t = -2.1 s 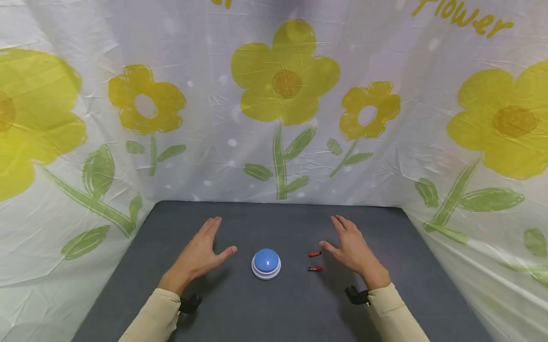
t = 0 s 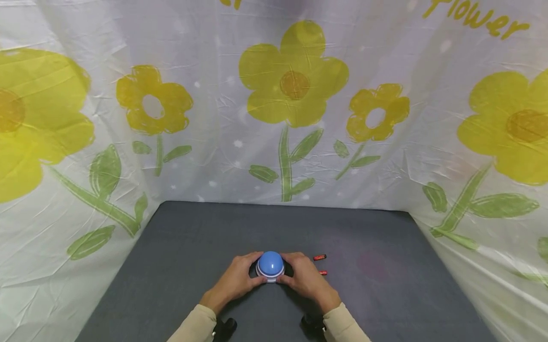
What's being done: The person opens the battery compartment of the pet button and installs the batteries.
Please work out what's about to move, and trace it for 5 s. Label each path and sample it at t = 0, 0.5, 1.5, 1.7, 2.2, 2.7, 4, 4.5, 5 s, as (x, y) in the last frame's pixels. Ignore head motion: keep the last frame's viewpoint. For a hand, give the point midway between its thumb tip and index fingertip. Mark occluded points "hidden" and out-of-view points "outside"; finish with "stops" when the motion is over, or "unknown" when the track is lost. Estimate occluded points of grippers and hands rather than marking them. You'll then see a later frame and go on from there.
blue and white pet button: (271, 266) (269, 263) (266, 250) (267, 248) (266, 255) (265, 259) (264, 271) stops
white battery cover: hidden hidden hidden hidden (269, 248) (269, 251) (266, 263) stops
left hand: (261, 265) (259, 262) (251, 247) (251, 246) (251, 251) (252, 255) (252, 269) stops
right hand: (273, 266) (272, 264) (274, 252) (274, 251) (273, 252) (273, 256) (272, 265) (263, 259) (258, 258)

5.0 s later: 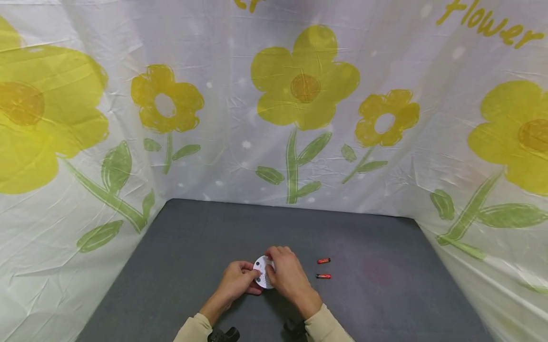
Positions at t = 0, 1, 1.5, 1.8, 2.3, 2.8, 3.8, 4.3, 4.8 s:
white battery cover: (268, 264) (267, 264) (267, 263) (275, 259) (321, 249) (362, 266) hidden hidden (370, 281)
right hand: (263, 259) (262, 261) (259, 259) (268, 255) (314, 245) (355, 261) (349, 266) (329, 258) (319, 263)

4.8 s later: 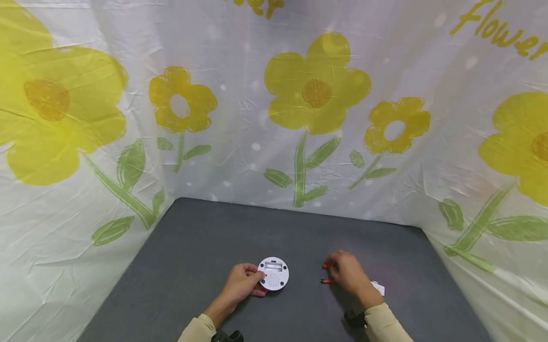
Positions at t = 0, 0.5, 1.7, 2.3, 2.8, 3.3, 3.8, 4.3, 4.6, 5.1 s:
red and black battery: (327, 265) (327, 262) (289, 252) (277, 261) (274, 263) stops
right hand: (324, 267) (322, 265) (284, 254) (274, 261) (271, 263) (271, 261) (277, 260) stops

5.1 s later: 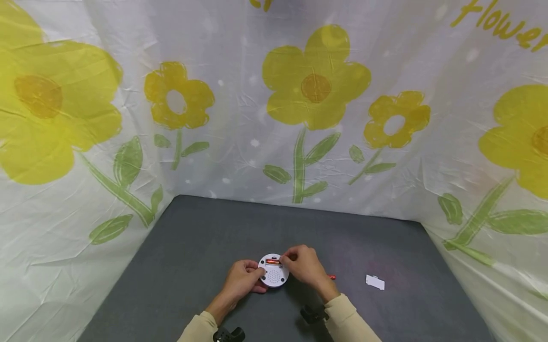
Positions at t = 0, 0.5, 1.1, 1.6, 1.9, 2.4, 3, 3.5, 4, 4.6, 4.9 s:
red and black battery: (331, 277) (331, 277) (331, 277) (327, 277) (326, 276) (325, 276) (312, 268) (301, 262) (287, 256) (274, 259) (270, 262)
right hand: (276, 259) (299, 253) (321, 266) (323, 275) (323, 277) (322, 277) (310, 269) (298, 263) (283, 258) (271, 259) (266, 261)

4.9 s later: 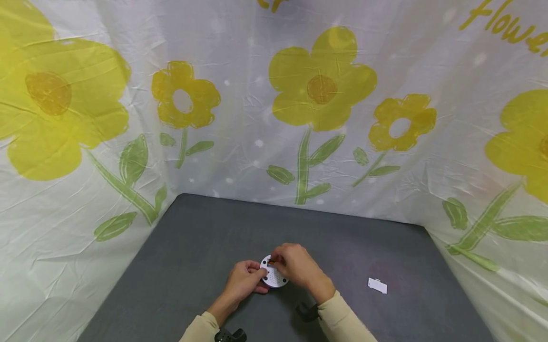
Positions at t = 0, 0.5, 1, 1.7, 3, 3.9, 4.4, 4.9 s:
right hand: (268, 262) (268, 263) (268, 263) (270, 263) (272, 261) (338, 263) (363, 281) (364, 284)

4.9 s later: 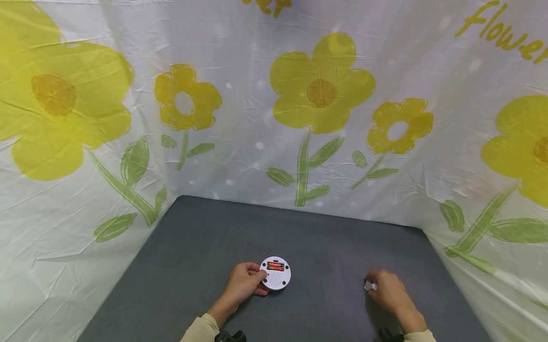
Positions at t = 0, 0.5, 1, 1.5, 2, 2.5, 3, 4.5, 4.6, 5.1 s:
white battery cover: (372, 286) (367, 284) (354, 273) (339, 258) (320, 250) (301, 247) (287, 250) (275, 262) stops
right hand: (363, 286) (358, 284) (346, 273) (330, 260) (313, 251) (294, 247) (280, 250) (267, 262) (267, 262) (275, 257)

